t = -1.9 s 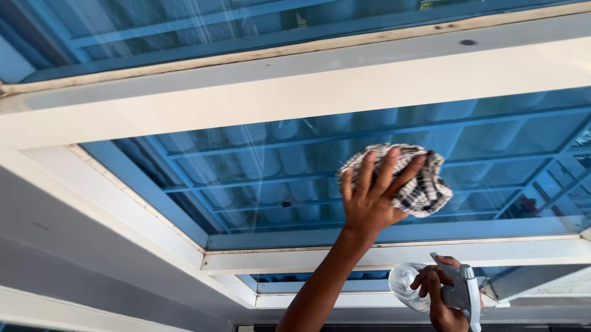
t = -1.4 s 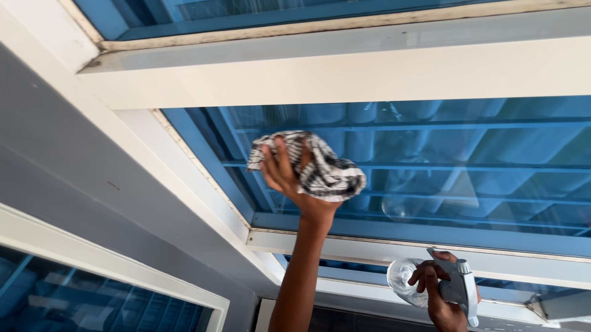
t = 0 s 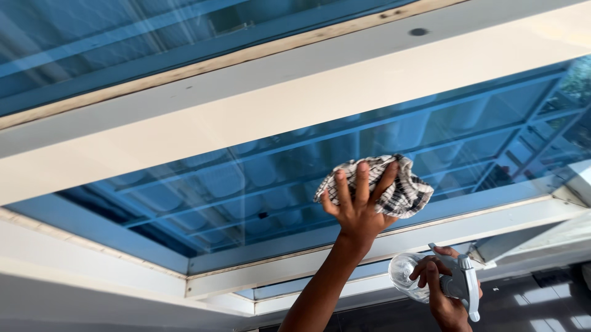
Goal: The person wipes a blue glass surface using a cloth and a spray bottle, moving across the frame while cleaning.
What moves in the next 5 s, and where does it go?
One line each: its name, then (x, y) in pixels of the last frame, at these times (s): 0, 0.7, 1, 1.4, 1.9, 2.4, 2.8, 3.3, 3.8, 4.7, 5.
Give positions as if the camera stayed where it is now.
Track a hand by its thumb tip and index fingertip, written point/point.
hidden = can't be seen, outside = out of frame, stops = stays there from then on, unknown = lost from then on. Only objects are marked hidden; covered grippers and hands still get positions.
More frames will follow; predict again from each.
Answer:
black and white checkered cloth: (380, 186) (420, 168) (334, 149) (341, 171) (412, 157) (446, 149) (476, 124) (422, 223) (378, 248) (369, 212) (401, 226)
clear spray bottle with gray trigger: (430, 278) (443, 276) (414, 276) (400, 275) (420, 274) (445, 279) (475, 294) (462, 303) (406, 293) (377, 261) (358, 285)
left hand: (410, 202)/(392, 164) (442, 179)/(447, 155) (370, 160)/(345, 120) (376, 188)/(365, 152) (431, 186)/(443, 149) (461, 181)/(480, 139) (496, 151)/(514, 112) (425, 236)/(420, 202) (364, 241)/(372, 237) (397, 272)/(362, 232) (353, 261)/(354, 240)
right hand: (430, 260)/(436, 248) (442, 259)/(446, 252) (414, 260)/(417, 247) (397, 259)/(401, 244) (418, 258)/(415, 263) (443, 264)/(449, 250) (476, 278)/(478, 262) (468, 296)/(454, 270) (414, 284)/(399, 264) (366, 272)/(379, 228) (419, 251)/(417, 224)

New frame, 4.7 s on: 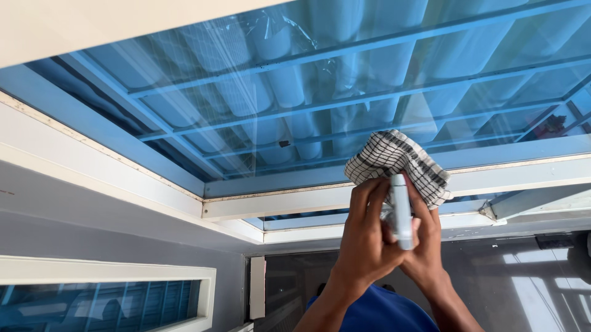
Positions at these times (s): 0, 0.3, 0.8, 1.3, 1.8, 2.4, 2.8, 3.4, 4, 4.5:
black and white checkered cloth: (397, 163) (429, 184) (467, 201) (566, 159) (399, 153) (402, 106) (442, 55) (417, 45) (386, 77) (311, 88)
clear spray bottle with gray trigger: (398, 212) (376, 230) (382, 231) (351, 221) (306, 220) (287, 208) (281, 209) (256, 212) (246, 215) (250, 217)
left hand: (419, 225)/(388, 181) (375, 206)/(378, 187) (389, 214)/(393, 204) (343, 207)/(348, 189) (293, 212)/(297, 193) (289, 194)/(287, 185) (287, 194)/(285, 186) (264, 198)/(264, 190) (254, 201)/(257, 191) (259, 205)/(260, 193)
right hand: (383, 223)/(406, 181) (444, 210)/(447, 184) (482, 208)/(468, 194) (535, 180)/(552, 159) (366, 174)/(393, 147) (357, 133)/(410, 86) (381, 85)/(414, 33) (358, 77)/(435, 45) (329, 111)/(353, 84) (268, 119)/(286, 74)

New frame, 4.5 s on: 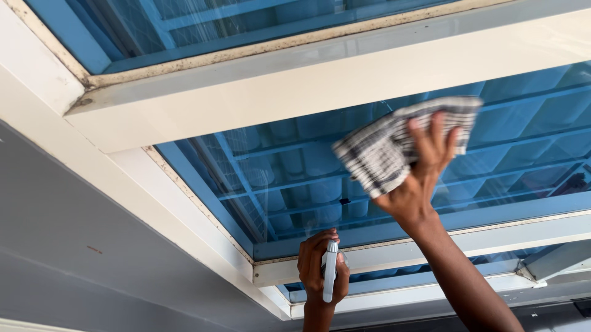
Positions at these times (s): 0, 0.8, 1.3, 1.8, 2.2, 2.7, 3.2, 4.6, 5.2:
black and white checkered cloth: (404, 141) (391, 128) (435, 122) (546, 105) outside outside outside (557, 93) (461, 116)
clear spray bottle with gray trigger: (331, 267) (330, 272) (341, 267) (364, 258) (384, 257) (414, 262) (452, 270) (383, 289) (383, 291)
left hand: (339, 254)/(337, 241) (338, 256)/(334, 244) (344, 249)/(341, 241) (364, 238)/(359, 229) (381, 236)/(375, 225) (404, 242)/(397, 230) (438, 245)/(428, 235) (367, 266)/(359, 254) (369, 266)/(359, 253)
right hand: (356, 170)/(382, 130) (343, 155)/(376, 107) (392, 143)/(432, 93) (492, 127)/(583, 66) outside outside (569, 148)/outside (500, 118)/(536, 73) (413, 158)/(452, 104)

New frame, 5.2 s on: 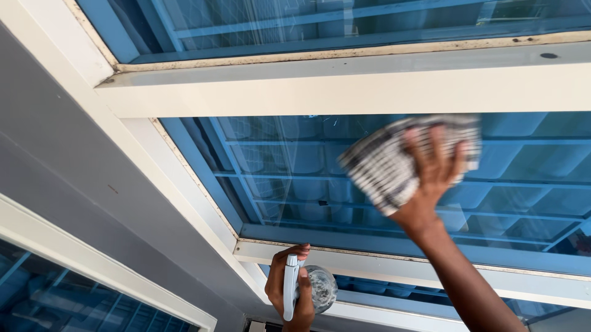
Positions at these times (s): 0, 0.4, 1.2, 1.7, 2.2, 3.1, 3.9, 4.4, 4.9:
black and white checkered cloth: (408, 159) (430, 151) (563, 197) outside (472, 206) (469, 192) (497, 161) (433, 167) (363, 170)
clear spray bottle with gray trigger: (308, 288) (315, 286) (373, 289) (433, 311) (398, 293) (352, 276) (338, 271) (333, 274) (328, 278)
left hand: (303, 264)/(302, 252) (313, 262)/(311, 252) (375, 267)/(375, 258) (447, 296)/(443, 289) (396, 277)/(395, 267) (352, 260)/(353, 252) (339, 255)/(339, 247) (331, 258)/(332, 249) (326, 260)/(326, 250)
right hand: (365, 185)/(398, 147) (382, 173)/(432, 137) (513, 204)/(564, 195) (575, 269)/outside (446, 232)/(465, 202) (432, 212)/(480, 178) (459, 178)/(525, 148) (395, 192)/(441, 151) (334, 202)/(339, 166)

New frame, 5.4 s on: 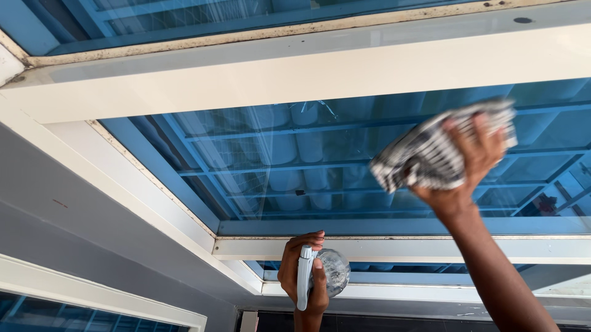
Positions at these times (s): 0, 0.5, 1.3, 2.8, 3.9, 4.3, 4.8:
black and white checkered cloth: (441, 146) (394, 195) (434, 190) (363, 130) (316, 196) (389, 187) (481, 178)
clear spray bottle with gray trigger: (322, 274) (320, 272) (330, 266) (295, 271) (240, 269) (251, 266) (324, 274)
left hand: (319, 257)/(318, 245) (316, 254)/(315, 243) (328, 248)/(327, 237) (289, 252)/(289, 240) (228, 255)/(233, 245) (237, 256)/(241, 244) (312, 261)/(311, 249)
right hand: (407, 175)/(449, 133) (364, 208)/(371, 197) (389, 200)/(438, 181) (328, 116)/(379, 87) (278, 216)/(300, 182) (359, 172)/(394, 160) (425, 189)/(508, 162)

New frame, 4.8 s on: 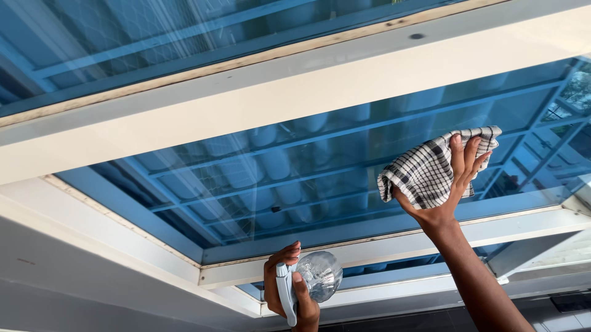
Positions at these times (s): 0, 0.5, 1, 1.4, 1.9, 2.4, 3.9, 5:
black and white checkered cloth: (435, 166) (521, 135) (508, 108) (534, 97) (465, 115) (374, 141) outside outside
clear spray bottle with gray trigger: (308, 279) (371, 286) (399, 290) (397, 291) (383, 288) (337, 293) (449, 276) (476, 264)
left hand: (295, 269)/(294, 258) (357, 272)/(351, 260) (386, 277)/(378, 266) (384, 276)/(375, 264) (372, 274)/(366, 261) (325, 279)/(322, 268) (456, 261)/(455, 253) (473, 251)/(461, 243)
right hand: (390, 183)/(454, 148) (473, 150)/(546, 118) (445, 132)/(496, 81) (469, 120)/(546, 61) (409, 135)/(446, 86) (333, 171)/(339, 128) outside outside

